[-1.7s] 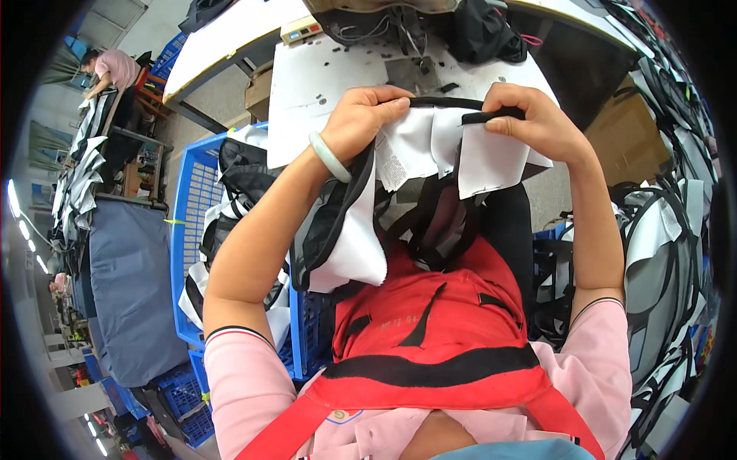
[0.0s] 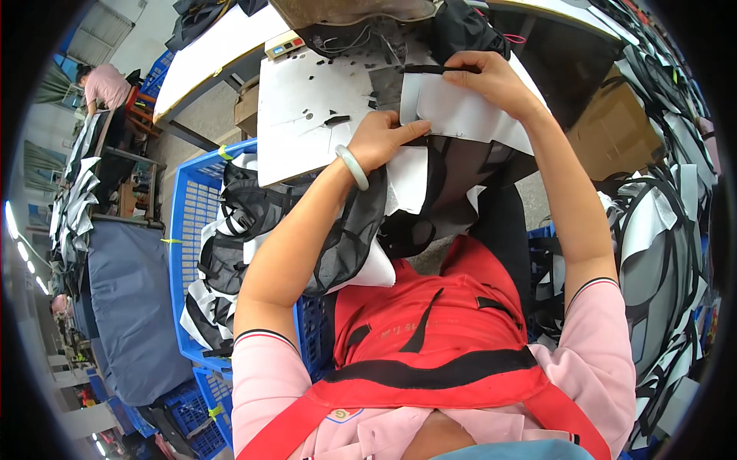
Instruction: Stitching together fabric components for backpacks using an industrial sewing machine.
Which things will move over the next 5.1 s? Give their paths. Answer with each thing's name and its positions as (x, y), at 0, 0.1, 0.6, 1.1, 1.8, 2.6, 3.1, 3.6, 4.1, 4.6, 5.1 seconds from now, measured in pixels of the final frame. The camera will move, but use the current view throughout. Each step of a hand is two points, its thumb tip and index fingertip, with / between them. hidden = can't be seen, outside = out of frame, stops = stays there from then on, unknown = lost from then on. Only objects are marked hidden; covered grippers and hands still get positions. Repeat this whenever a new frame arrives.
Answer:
grey and white backpack panel with black straps: (466, 155) (462, 152) (455, 157) (467, 146) (453, 177) (668, 394) (649, 275) stops
grey and white backpack panel with black straps: (357, 230) (353, 226) (346, 225) (353, 227) (361, 257) (321, 235) (319, 233) (324, 234) (334, 245) (369, 230) (396, 248)
grey and white backpack panel with black straps: hidden hidden hidden hidden hidden hidden hidden hidden hidden (252, 198) (284, 248)
left hand: (428, 125)/(418, 135) (424, 117)/(416, 128) (411, 115)/(404, 130) (427, 114)/(418, 120) (424, 182)/(404, 190) (400, 192)/(400, 199) (406, 199)/(406, 203) (421, 212)/(420, 217) (291, 212)/(295, 194) (302, 195)/(302, 177) (389, 245)/(387, 241)
right hand: (449, 78)/(449, 73) (440, 73)/(441, 70) (431, 69)/(430, 66) (449, 64)/(446, 57) (463, 182)/(458, 136) unknown

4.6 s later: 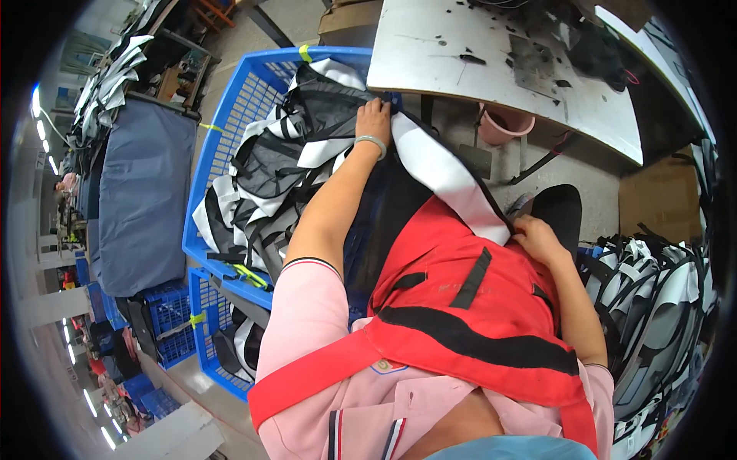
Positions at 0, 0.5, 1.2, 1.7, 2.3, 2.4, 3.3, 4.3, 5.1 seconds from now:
grey and white backpack panel with black straps: (443, 178) (496, 204) (601, 229) (599, 207) (586, 150) (586, 148) (578, 139) (498, 248) (567, 213)
grey and white backpack panel with black straps: (328, 103) (384, 157) (492, 194) (496, 167) (481, 127) (480, 124) (468, 113) (433, 210) (467, 179)
left hand: (383, 119)/(389, 102) (490, 198)/(485, 193) (575, 161)/(569, 156) (573, 133)/(569, 137) (557, 70)/(552, 73) (554, 65)/(549, 66) (543, 47)/(539, 45) (530, 145)/(523, 159) (386, 121)/(379, 124)
right hand: (519, 237)/(516, 228) (509, 220)/(507, 180) (601, 174)/(590, 173) (593, 145)/(584, 150) (583, 81)/(575, 90) (579, 80)/(568, 81) (573, 62)/(567, 60) (500, 246)/(504, 239) (587, 193)/(589, 192)

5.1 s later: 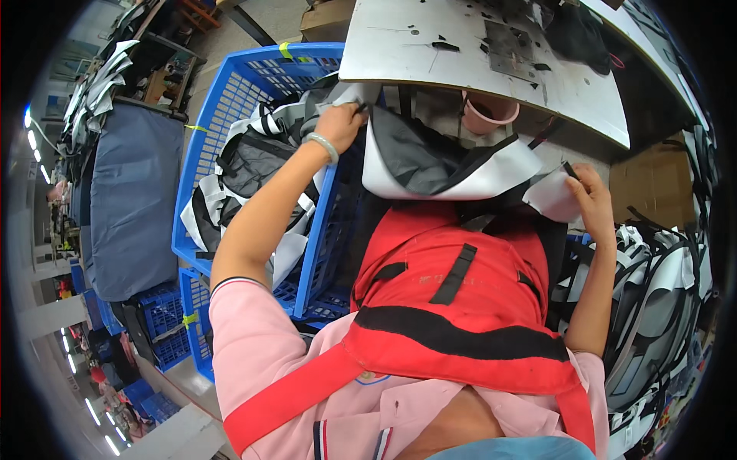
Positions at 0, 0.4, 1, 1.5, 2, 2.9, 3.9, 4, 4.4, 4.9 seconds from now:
grey and white backpack panel with black straps: (550, 198) (502, 241) (552, 200) (569, 179) (563, 148) (557, 142) (560, 143) (559, 144) (562, 141) (568, 154)
grey and white backpack panel with black straps: (443, 167) (532, 157) (524, 173) (546, 176) (527, 149) (521, 136) (523, 138) (523, 138) (519, 141) (546, 148)
grey and white backpack panel with black straps: (265, 155) (359, 136) (413, 128) (427, 161) (437, 112) (437, 99) (439, 102) (437, 105) (440, 105) (444, 141)
left hand: (362, 113)/(356, 117) (517, 204)/(484, 193) (489, 117)/(517, 88) (535, 95)/(532, 94) (518, 50)/(510, 47) (519, 41)/(508, 30) (518, 36)/(508, 33) (519, 36)/(509, 32) (518, 36)/(506, 31) (509, 77)/(503, 75)
right hand: (570, 177)/(572, 176) (527, 234)/(543, 203) (579, 155)/(586, 145) (598, 122)/(602, 129) (577, 72)/(582, 85) (574, 58)/(571, 68) (574, 59)/(575, 71) (575, 59)/(578, 72) (577, 61)/(574, 68) (582, 97)/(579, 103)

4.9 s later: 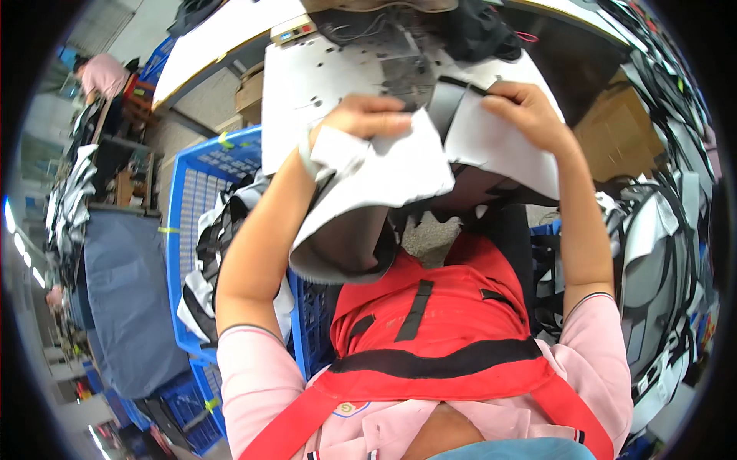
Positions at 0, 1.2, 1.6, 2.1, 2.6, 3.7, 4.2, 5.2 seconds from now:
grey and white backpack panel with black straps: (507, 155) (620, 272) (651, 265) stops
grey and white backpack panel with black straps: (466, 172) (655, 251) hidden hidden hidden hidden hidden hidden
grey and white backpack panel with black straps: (357, 213) (379, 268) (383, 262) (314, 247) (355, 234) (422, 266) (505, 226) (486, 145)
grey and white backpack panel with black straps: hidden hidden hidden (241, 266) (241, 266) (336, 364) (356, 302) (380, 155)
left hand: (403, 123)/(403, 118) (411, 242)/(413, 233) (430, 233)/(429, 217) (373, 268)/(365, 241) (279, 223)/(274, 209) (439, 233)/(440, 219) (431, 175)/(439, 167) (399, 67)/(406, 69)
right hand: (487, 104)/(489, 110) (688, 320)/(683, 329) unknown

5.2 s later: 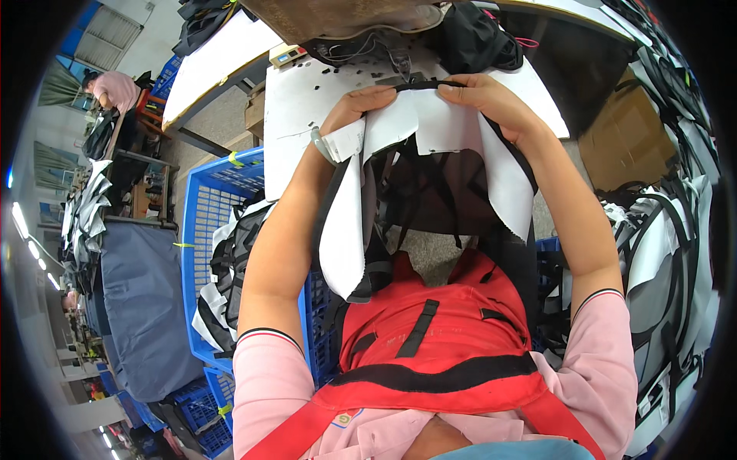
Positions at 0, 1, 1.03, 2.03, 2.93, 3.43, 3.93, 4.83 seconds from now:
grey and white backpack panel with black straps: (484, 167) (434, 293) (434, 294) (430, 289) (474, 252) (523, 240) (509, 184) (497, 156)
grey and white backpack panel with black straps: (363, 195) (342, 293) (347, 292) (319, 253) (385, 288) (419, 320) (439, 227) (437, 199)
grey and white backpack panel with black straps: hidden hidden hidden (241, 274) (291, 250) (330, 283) (350, 218) (352, 197)
left hand: (390, 91)/(399, 91) (439, 160)/(442, 159) (450, 176)/(452, 177) (408, 210)/(402, 198) (381, 229)/(381, 216) (418, 192)/(426, 167) (407, 123)/(409, 121) (399, 87)/(401, 83)
right hand: (440, 90)/(442, 86) (442, 284)/(434, 280) (434, 297)/(425, 296) (427, 285)/(422, 279) (457, 237)/(458, 229) (507, 217)/(517, 199) (481, 136)/(484, 134) (461, 91)/(469, 96)

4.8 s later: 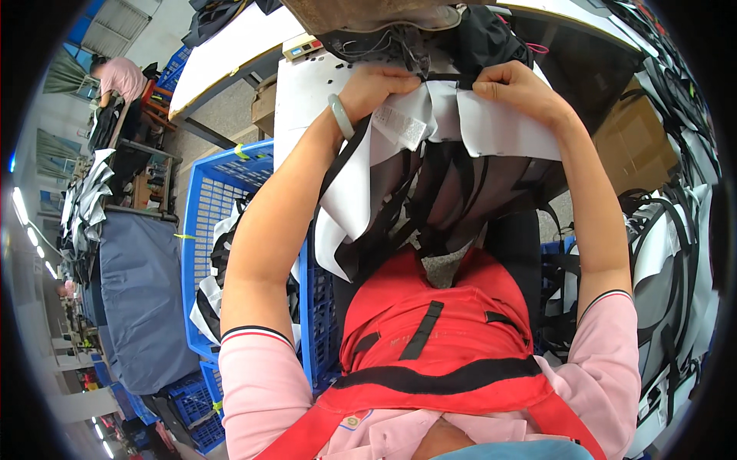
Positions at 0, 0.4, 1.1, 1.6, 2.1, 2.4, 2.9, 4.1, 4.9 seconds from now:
grey and white backpack panel with black straps: (507, 155) (507, 186) (577, 168) (662, 295) (637, 285) (647, 281) (665, 294) stops
grey and white backpack panel with black straps: (455, 190) (464, 147) (580, 186) (652, 294) (629, 284) (636, 282) hidden hidden hidden
grey and white backpack panel with black straps: (363, 190) (374, 218) (346, 257) (349, 256) (351, 252) (350, 259) (371, 250) (397, 278) (485, 274)
left hand: (414, 84)/(415, 80) (404, 151)/(408, 151) (442, 287)/(440, 280) (442, 286)/(441, 275) (443, 286)/(440, 277) (451, 291)/(449, 283) (320, 220)/(314, 211) (467, 316)/(460, 308) (457, 277)/(463, 249)
right hand: (474, 90)/(482, 96) (499, 145)/(500, 145) unknown

